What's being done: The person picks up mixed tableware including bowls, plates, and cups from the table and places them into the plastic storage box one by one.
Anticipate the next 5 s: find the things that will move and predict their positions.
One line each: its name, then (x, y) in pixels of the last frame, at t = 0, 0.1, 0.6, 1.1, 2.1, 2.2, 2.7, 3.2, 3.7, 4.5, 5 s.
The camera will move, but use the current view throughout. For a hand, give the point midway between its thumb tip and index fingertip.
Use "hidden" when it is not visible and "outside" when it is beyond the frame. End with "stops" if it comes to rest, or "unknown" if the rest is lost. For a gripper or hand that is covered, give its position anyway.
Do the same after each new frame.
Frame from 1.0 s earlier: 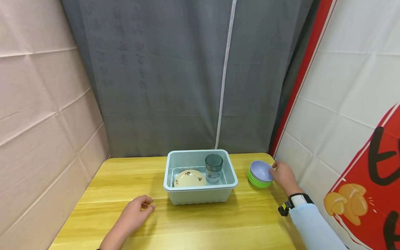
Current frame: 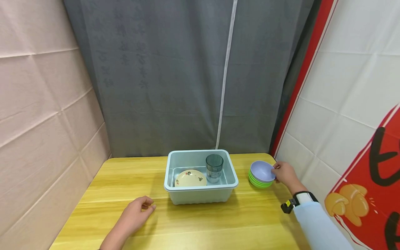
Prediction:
lavender plastic bowl: (262, 172) (263, 172) (264, 170) (263, 169) (246, 179) (244, 180) (227, 186) (214, 189) (204, 195) (202, 198) (200, 199)
left hand: (153, 206) (153, 206) (153, 206) (151, 203) (154, 196) (154, 196) (161, 192) (174, 189) (188, 190) (190, 194) (187, 195)
right hand: (274, 172) (275, 172) (277, 170) (275, 168) (256, 175) (252, 176) (236, 180) (222, 182) (214, 188) (212, 193) (210, 193)

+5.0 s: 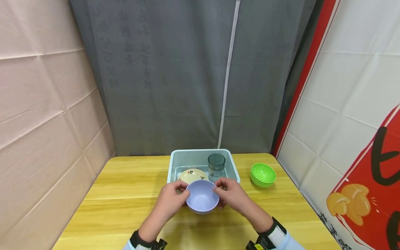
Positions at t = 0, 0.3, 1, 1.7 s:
lavender plastic bowl: (202, 197) (200, 195) (194, 168) (193, 164)
left hand: (189, 193) (187, 190) (182, 163) (181, 159)
right hand: (212, 191) (217, 186) (250, 182) (252, 185)

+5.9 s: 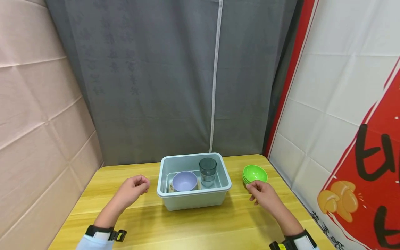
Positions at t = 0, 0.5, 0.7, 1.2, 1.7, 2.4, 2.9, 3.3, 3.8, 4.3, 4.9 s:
left hand: (148, 186) (145, 198) (146, 200) (145, 203) (145, 205) (145, 205) (144, 206) (144, 206) (143, 205) (140, 203) (140, 197)
right hand: (248, 190) (248, 191) (250, 189) (262, 172) (264, 170) (263, 172) (263, 172) (264, 172) (265, 172) (266, 169) (262, 167)

